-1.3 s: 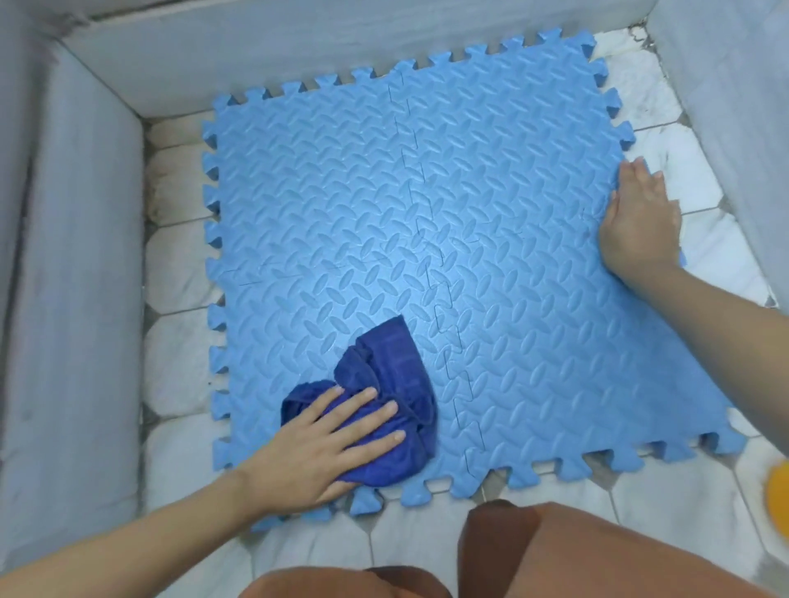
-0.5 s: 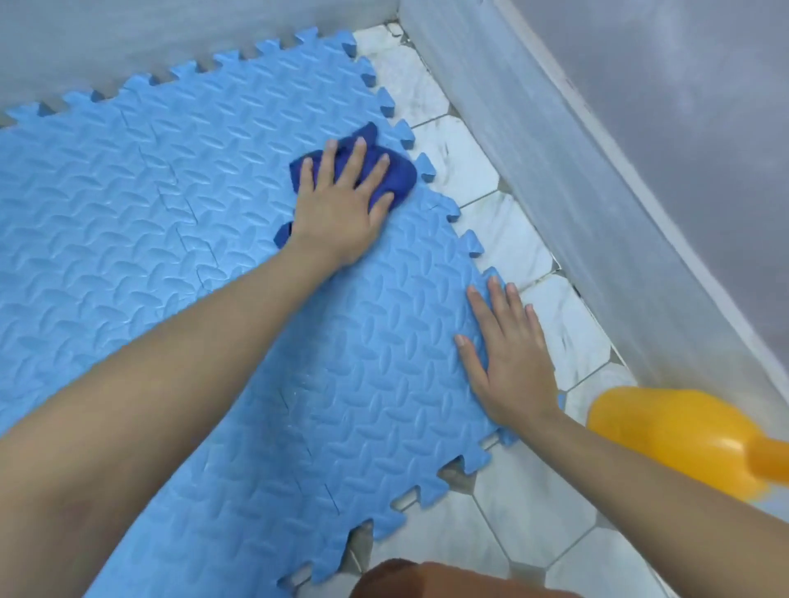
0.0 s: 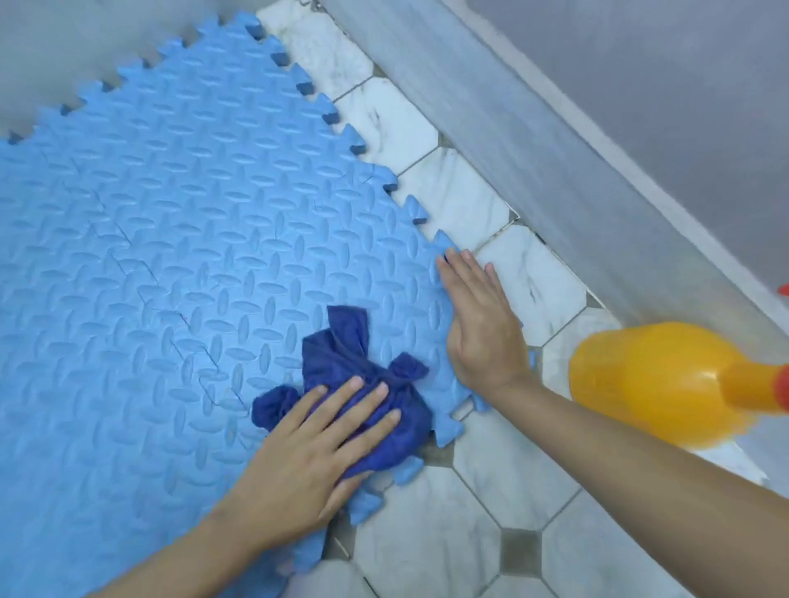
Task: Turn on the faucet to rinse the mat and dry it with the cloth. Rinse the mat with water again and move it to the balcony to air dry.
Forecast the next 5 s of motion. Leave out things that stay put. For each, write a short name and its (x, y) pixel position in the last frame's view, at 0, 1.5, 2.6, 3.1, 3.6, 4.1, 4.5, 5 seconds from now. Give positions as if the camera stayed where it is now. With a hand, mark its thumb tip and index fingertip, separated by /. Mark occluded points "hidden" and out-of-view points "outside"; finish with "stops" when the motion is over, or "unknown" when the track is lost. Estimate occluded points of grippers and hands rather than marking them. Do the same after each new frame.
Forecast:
blue interlocking foam mat: (142, 290) (142, 290) (181, 332) (104, 329) outside outside outside outside
dark blue cloth: (351, 395) (590, 505) hidden hidden hidden hidden hidden hidden
left hand: (369, 464)/(392, 410) (624, 525)/(596, 413) outside outside unknown
right hand: (468, 304)/(447, 257) (712, 509)/(752, 467) (259, 188)/(311, 91) (263, 98)/(311, 112) outside unknown

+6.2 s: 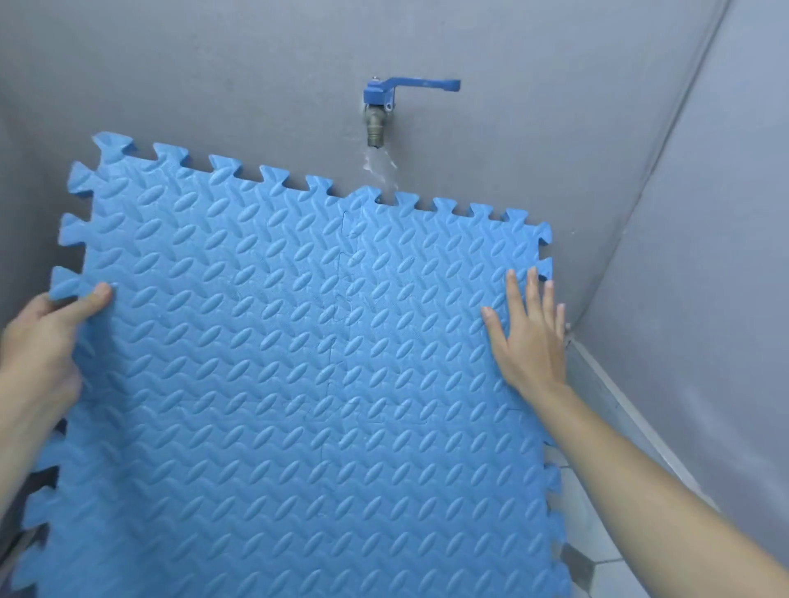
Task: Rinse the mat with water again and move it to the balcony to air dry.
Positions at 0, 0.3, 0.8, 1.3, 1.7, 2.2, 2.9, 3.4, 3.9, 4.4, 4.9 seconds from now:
blue interlocking foam mat: (323, 401) (391, 379) (383, 385) (366, 396) (386, 417) (396, 390) (400, 439) (389, 472) (364, 443) (385, 467) (381, 467)
left hand: (91, 293)/(95, 297) (191, 279)/(178, 290) (186, 299)/(168, 311) (160, 311)/(160, 323) (194, 320)/(173, 330) (211, 322)/(194, 332) (207, 325)/(189, 336) (216, 431)/(157, 382) (192, 397)/(122, 338) (200, 440)/(132, 368) (160, 461)/(73, 410)
right hand: (489, 310)/(514, 274) (344, 577)/(321, 523) (298, 527)/(272, 479) outside/(496, 528) (521, 314)/(554, 293) (451, 197)/(457, 86) (557, 350)/(604, 312) (570, 390)/(596, 396) (554, 370)/(585, 376) (591, 381)/(616, 402) (626, 392)/(666, 401)

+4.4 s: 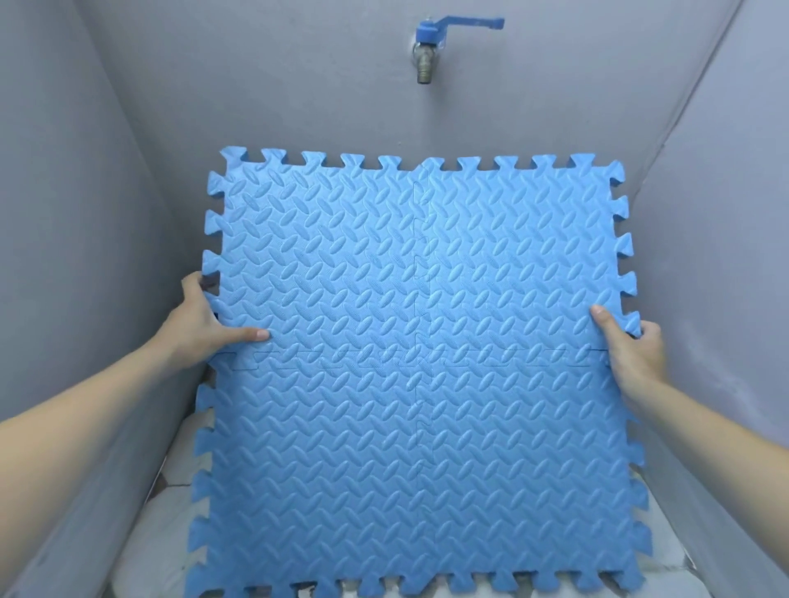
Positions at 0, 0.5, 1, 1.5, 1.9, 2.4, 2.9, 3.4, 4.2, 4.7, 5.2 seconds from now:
blue interlocking foam mat: (417, 364) (418, 354) (408, 305) (421, 298) outside hidden hidden hidden hidden hidden hidden
left hand: (268, 332)/(210, 274) (248, 334)/(178, 293) (256, 288)/(160, 220) (261, 320)/(155, 219) outside unknown
right hand: (597, 305)/(617, 327) (626, 308)/(660, 320) (610, 276)/(666, 262) (643, 269)/(700, 262) outside unknown

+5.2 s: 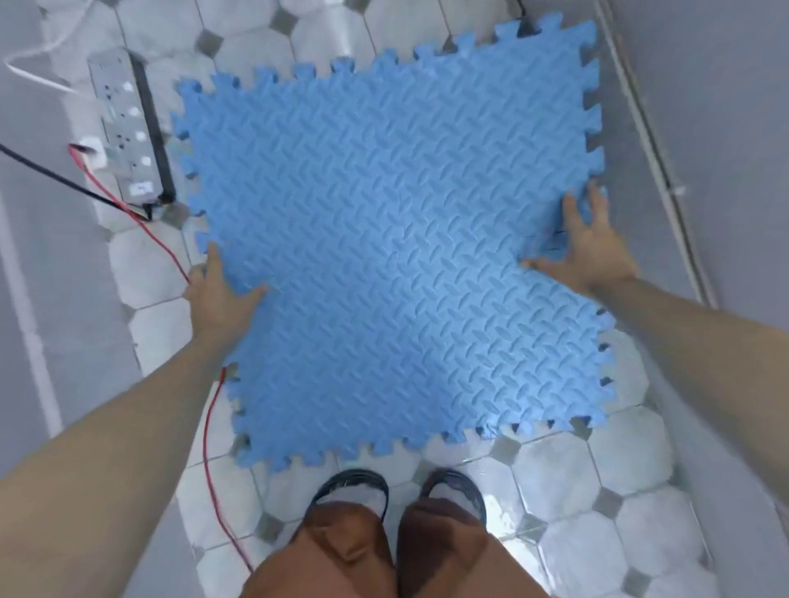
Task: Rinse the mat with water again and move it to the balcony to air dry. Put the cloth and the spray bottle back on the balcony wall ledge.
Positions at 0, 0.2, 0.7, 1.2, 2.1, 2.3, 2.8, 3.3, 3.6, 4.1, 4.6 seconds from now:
blue interlocking foam mat: (401, 247) (388, 271) (411, 270) (411, 270) (411, 270) (411, 270) (411, 270) (411, 270) (411, 270) (411, 270) hidden
left hand: (272, 287)/(212, 246) (309, 296)/(260, 250) (339, 322)/(291, 263) (531, 325)/(477, 135) outside outside outside outside outside outside unknown
right hand: (524, 267)/(572, 195) (518, 267)/(546, 200) (530, 251)/(556, 203) outside outside outside outside outside outside outside unknown

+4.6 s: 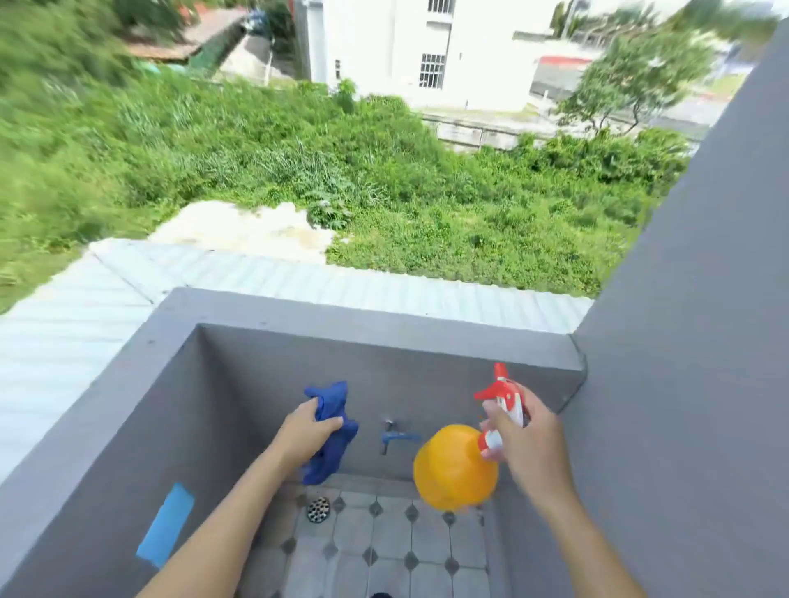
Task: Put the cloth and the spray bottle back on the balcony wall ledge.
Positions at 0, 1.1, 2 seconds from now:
dark blue cloth: (329, 430) (375, 331) (377, 336)
yellow spray bottle with red trigger: (462, 459) (454, 320) (459, 321)
left hand: (338, 419)/(335, 420) (389, 329)/(387, 313) (392, 326)/(389, 311)
right hand: (488, 406)/(484, 396) (459, 241)/(467, 239) (462, 233)/(481, 233)

